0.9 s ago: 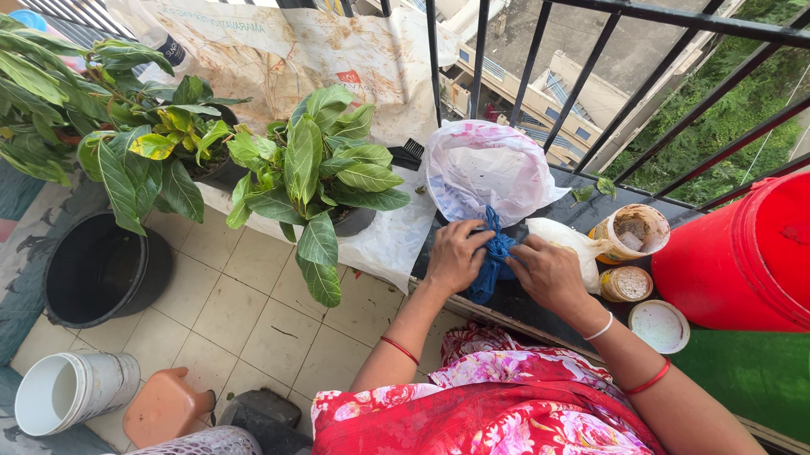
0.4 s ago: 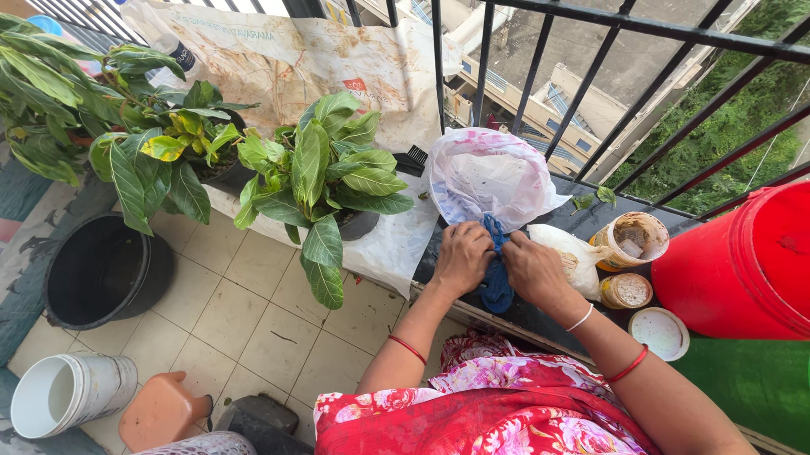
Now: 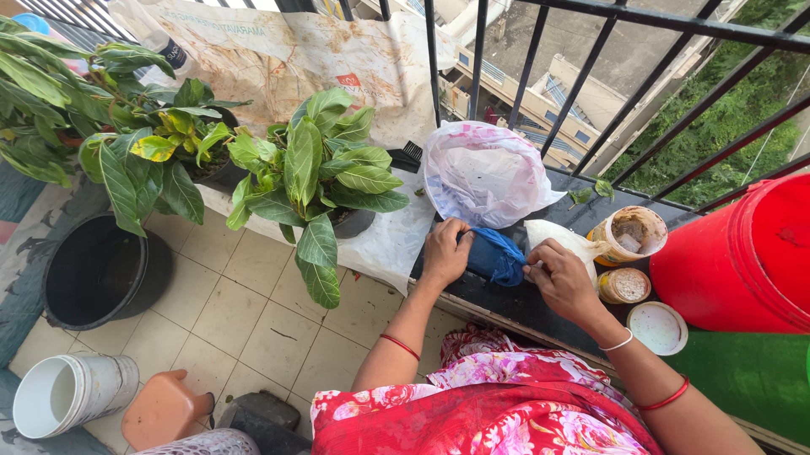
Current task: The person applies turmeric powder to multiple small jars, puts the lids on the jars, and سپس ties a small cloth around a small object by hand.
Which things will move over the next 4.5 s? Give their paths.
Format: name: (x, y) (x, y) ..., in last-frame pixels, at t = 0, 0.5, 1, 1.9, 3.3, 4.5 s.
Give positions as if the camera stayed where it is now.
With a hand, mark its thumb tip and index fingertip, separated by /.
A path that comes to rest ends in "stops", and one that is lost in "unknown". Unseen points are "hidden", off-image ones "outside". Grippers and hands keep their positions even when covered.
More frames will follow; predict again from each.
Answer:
small blue plastic bag: (494, 255) (502, 260) (474, 238) (488, 246) (495, 252) (490, 255)
left hand: (473, 234)/(468, 232) (494, 249)/(494, 237) (445, 213)/(447, 214) (436, 230)/(442, 224) (460, 263)/(460, 225) (473, 276)/(450, 234)
right hand: (526, 267)/(531, 265) (512, 258)/(518, 255) (560, 257)/(555, 247) (529, 223)/(523, 217) (559, 292)/(538, 283) (533, 290)/(514, 284)

